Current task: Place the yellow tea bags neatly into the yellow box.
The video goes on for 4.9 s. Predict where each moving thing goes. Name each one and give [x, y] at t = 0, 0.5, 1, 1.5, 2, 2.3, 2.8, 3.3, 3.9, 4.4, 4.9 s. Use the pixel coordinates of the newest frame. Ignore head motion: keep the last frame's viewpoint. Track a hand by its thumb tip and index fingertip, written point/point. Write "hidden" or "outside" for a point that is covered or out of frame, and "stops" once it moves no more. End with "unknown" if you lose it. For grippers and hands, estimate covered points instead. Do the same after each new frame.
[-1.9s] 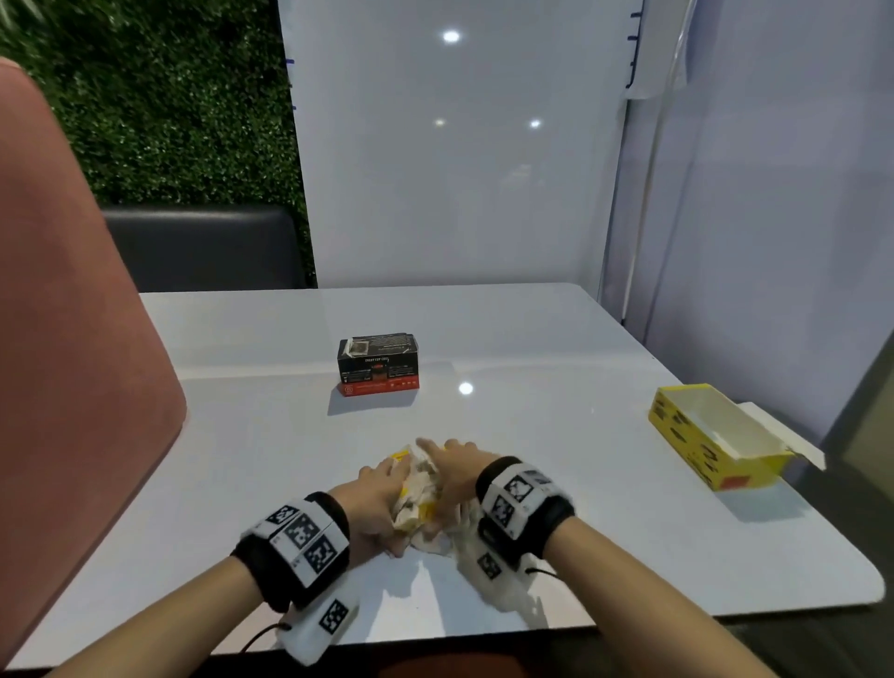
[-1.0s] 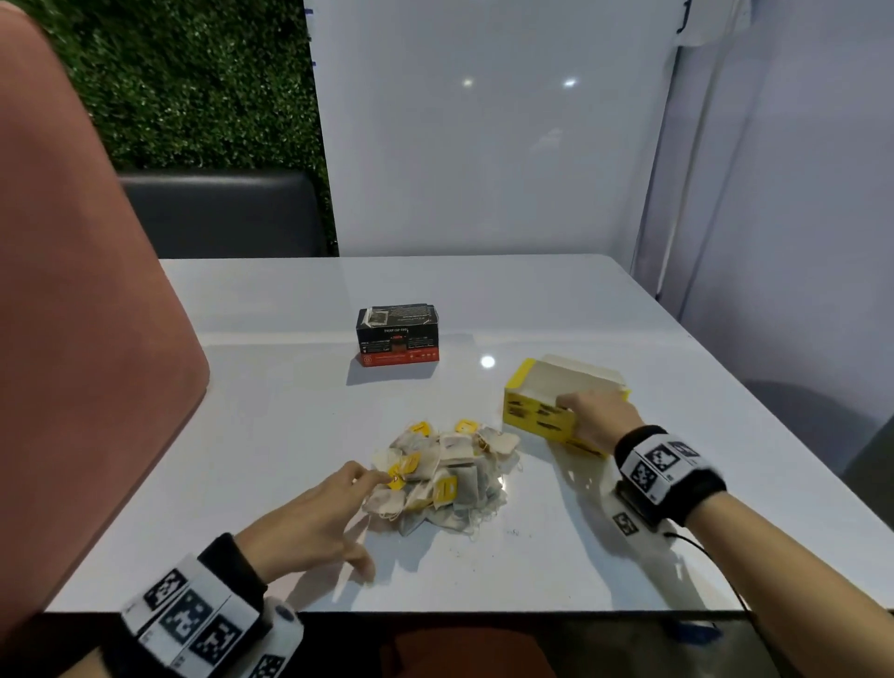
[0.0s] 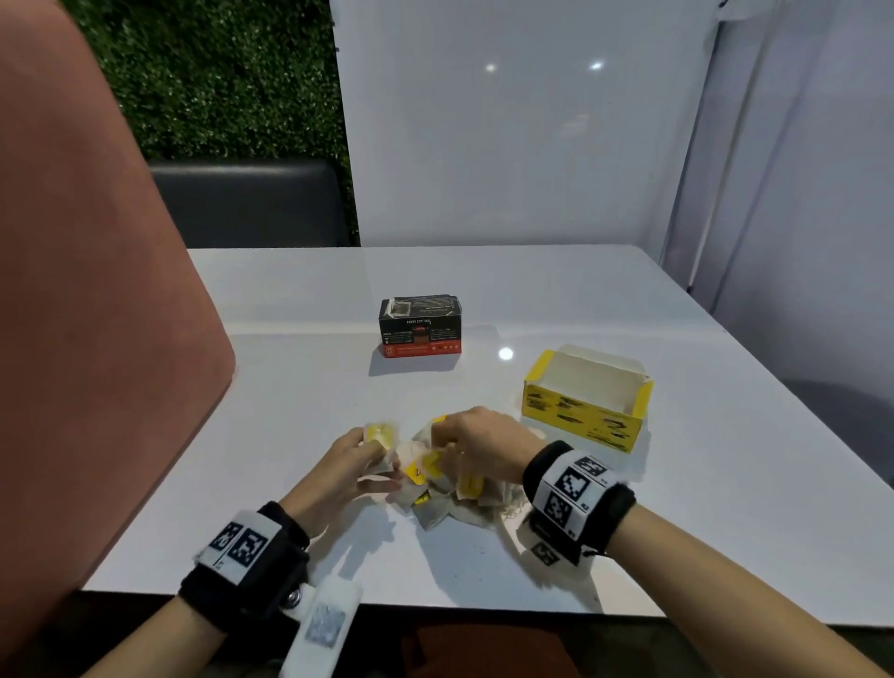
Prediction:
small stack of yellow-tagged tea bags: [379, 442] [433, 409] [440, 404] [435, 406] [432, 398] [437, 404] [455, 424] [440, 433] [460, 432] [466, 442] [465, 449]
left hand: [390, 450]/[393, 449] [429, 403]/[443, 404] [457, 416]/[467, 419] [454, 411]/[458, 410] [439, 390]/[440, 391] [438, 397]/[437, 399] [456, 409]/[461, 415] [438, 436]/[453, 434] [471, 453]/[485, 445] [489, 455]/[490, 436] [481, 467]/[492, 445]
right hand: [438, 455]/[435, 446] [462, 385]/[469, 392] [475, 376]/[475, 378] [452, 426]/[463, 370] [458, 460]/[470, 423] [471, 427]/[484, 431] [465, 443]/[473, 438] [507, 394]/[500, 395] [483, 412]/[481, 426] [484, 427]/[485, 430] [482, 436]/[484, 413]

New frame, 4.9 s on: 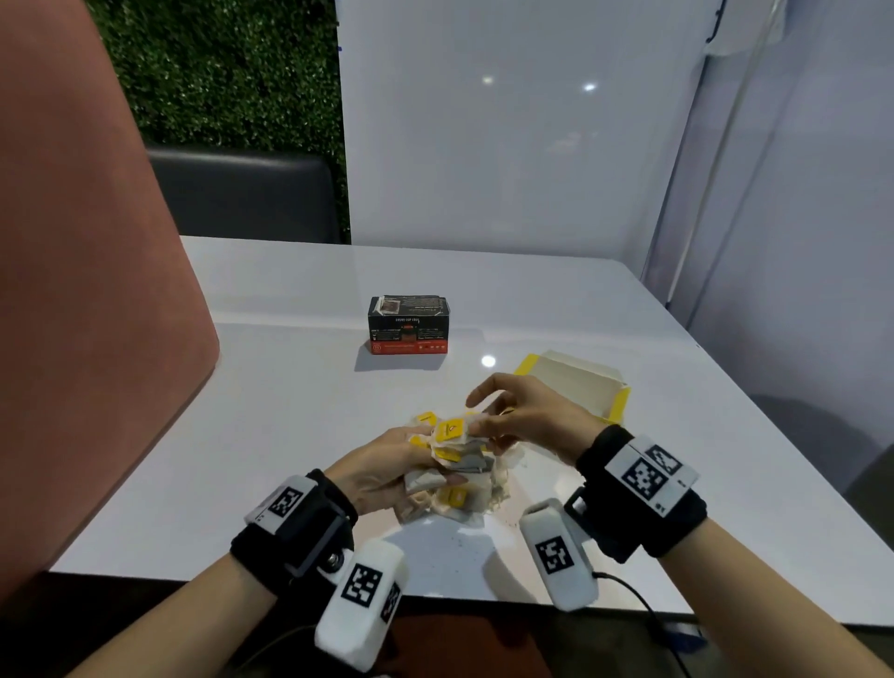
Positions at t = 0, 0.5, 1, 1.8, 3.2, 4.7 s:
small stack of yellow-tagged tea bags: [448, 442] [448, 453] [448, 453] [439, 455] [424, 452] [408, 464]
left hand: [464, 459]/[474, 441] [469, 458]/[481, 448] [466, 463]/[480, 457] [439, 420]/[465, 433] [419, 397]/[458, 427] [435, 427]/[457, 427]
right hand: [465, 430]/[468, 408] [462, 455]/[475, 444] [469, 430]/[489, 428] [476, 450]/[494, 450] [430, 465]/[431, 438] [428, 502]/[426, 486]

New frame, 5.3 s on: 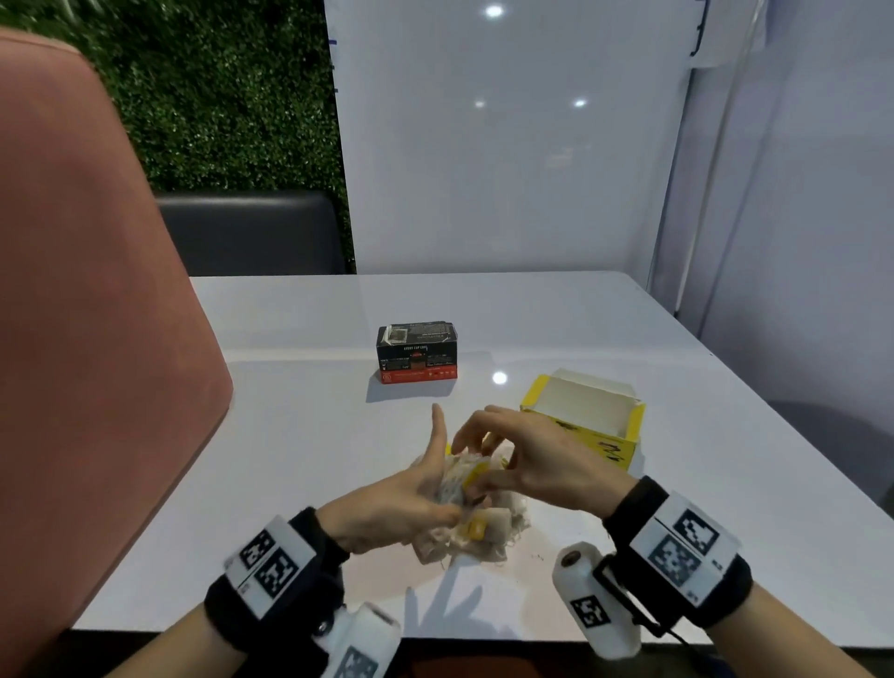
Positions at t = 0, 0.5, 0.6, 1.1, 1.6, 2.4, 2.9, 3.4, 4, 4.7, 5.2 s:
open yellow tea box: [585, 417] [585, 417] [582, 424] [564, 421] [580, 424] stops
small stack of yellow-tagged tea bags: [462, 478] [577, 380] [577, 393] [529, 398] [537, 402] [535, 407] stops
small stack of yellow-tagged tea bags: hidden hidden hidden hidden hidden hidden [442, 431] [456, 473] [453, 483] [461, 479] [457, 489]
left hand: [479, 510]/[438, 401] [560, 395]/[524, 337] [546, 399]/[528, 378] [505, 388]/[518, 396] [520, 390]/[518, 385] [486, 462]/[460, 444] [436, 435]/[450, 435] [468, 419]/[484, 441] [456, 448]/[484, 460] [445, 419]/[502, 456] [452, 427]/[489, 457]
right hand: [467, 487]/[450, 446] [583, 376]/[570, 370] [582, 387]/[564, 382] [541, 408]/[523, 391] [540, 406]/[530, 401] [494, 508]/[497, 456] [512, 447]/[513, 443] [494, 440]/[501, 436] [506, 429]/[507, 430] [471, 468]/[477, 464] [471, 480]/[471, 479]

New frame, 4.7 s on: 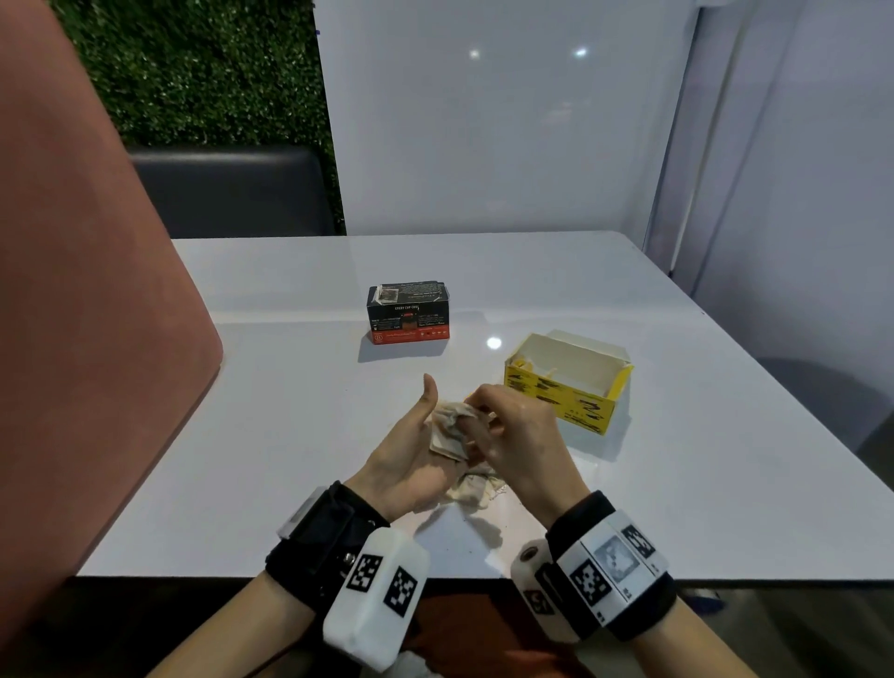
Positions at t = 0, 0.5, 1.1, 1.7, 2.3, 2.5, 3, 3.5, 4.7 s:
open yellow tea box: [567, 380] [567, 380] [567, 380] [567, 380] [567, 380] [567, 380] [567, 380] [567, 380] [571, 407]
small stack of yellow-tagged tea bags: [450, 431] [445, 440] [369, 425] [388, 458] [399, 453] [415, 451] [469, 436] [585, 338] [552, 374]
left hand: [434, 373]/[490, 407] [441, 381]/[478, 409] [391, 403]/[405, 403] [411, 418]/[415, 429] [389, 394]/[429, 422] [402, 386]/[445, 415] [494, 475]/[503, 447] [567, 359]/[503, 295] [530, 378]/[519, 366]
right hand: [459, 420]/[465, 417] [460, 431]/[460, 430] [444, 460]/[437, 455] [455, 405]/[451, 409] [449, 396]/[455, 394] [425, 437]/[432, 438] [476, 449]/[449, 382] [586, 348]/[574, 327] [567, 377]/[555, 381]

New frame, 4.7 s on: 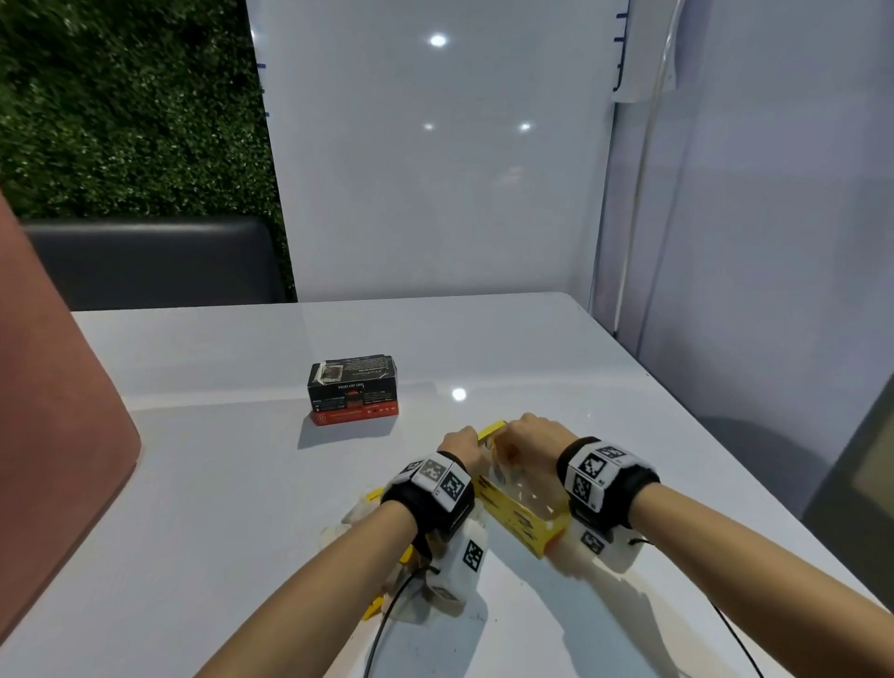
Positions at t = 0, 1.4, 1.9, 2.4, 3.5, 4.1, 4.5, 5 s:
small stack of yellow-tagged tea bags: hidden hidden [343, 501] [342, 510] [404, 515] [390, 520] [386, 532] [392, 504]
left hand: [480, 459]/[470, 445] [405, 548]/[402, 522] [371, 499]/[372, 502] [363, 498]/[371, 498] [413, 533]/[438, 524] [403, 532]/[416, 532] [398, 541]/[407, 540] [403, 500]/[419, 503]
right hand: [517, 458]/[506, 463] [439, 535]/[431, 520] [430, 467]/[442, 463] [414, 487]/[425, 469] [422, 509]/[430, 490] [435, 539]/[434, 503] [461, 500]/[450, 473] [405, 566]/[426, 505]

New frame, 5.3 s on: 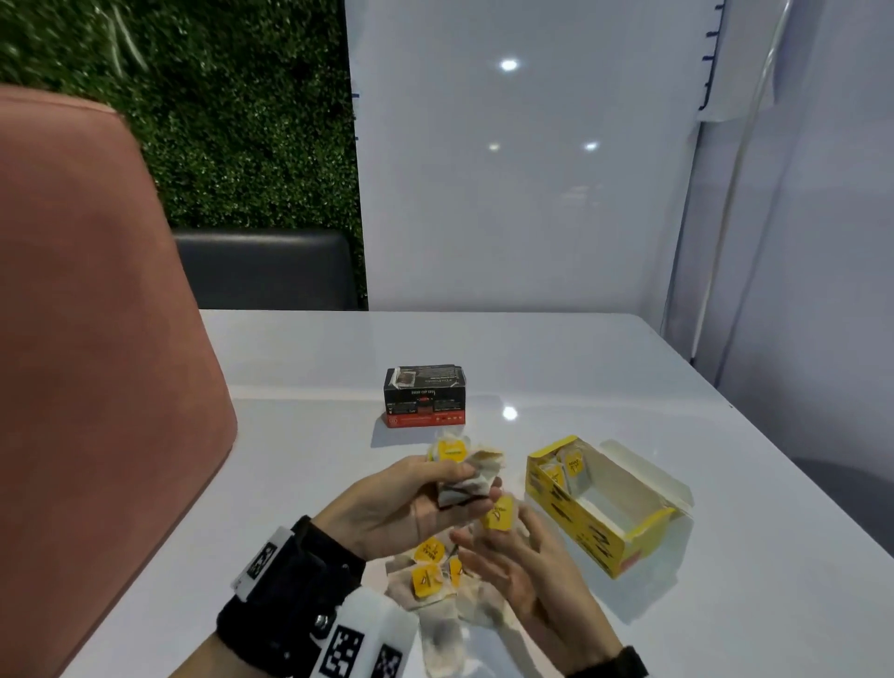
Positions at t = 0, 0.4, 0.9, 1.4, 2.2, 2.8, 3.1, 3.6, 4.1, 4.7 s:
open yellow tea box: [602, 502] [602, 502] [602, 502] [602, 502] [602, 502] [602, 502] [602, 502] [583, 509] [588, 508] [608, 498]
small stack of yellow-tagged tea bags: [465, 472] [436, 522] [455, 547] [463, 556] [456, 559] [478, 562] [558, 484] [557, 480] [556, 477] [573, 474]
left hand: [476, 471]/[499, 470] [451, 519]/[471, 516] [464, 545]/[488, 544] [468, 567]/[497, 558] [452, 498]/[498, 550] [494, 602]/[521, 562] [545, 509]/[509, 419] [546, 457]/[549, 436] [544, 464]/[549, 465] [416, 539]/[426, 550]
right hand: [478, 530]/[480, 494] [522, 523]/[504, 492] [467, 592]/[460, 566] [466, 564]/[449, 537] [449, 573]/[434, 542] [486, 580]/[469, 474] [556, 490]/[534, 459] [569, 489]/[546, 473] [572, 489]/[560, 480] [513, 524]/[513, 506]

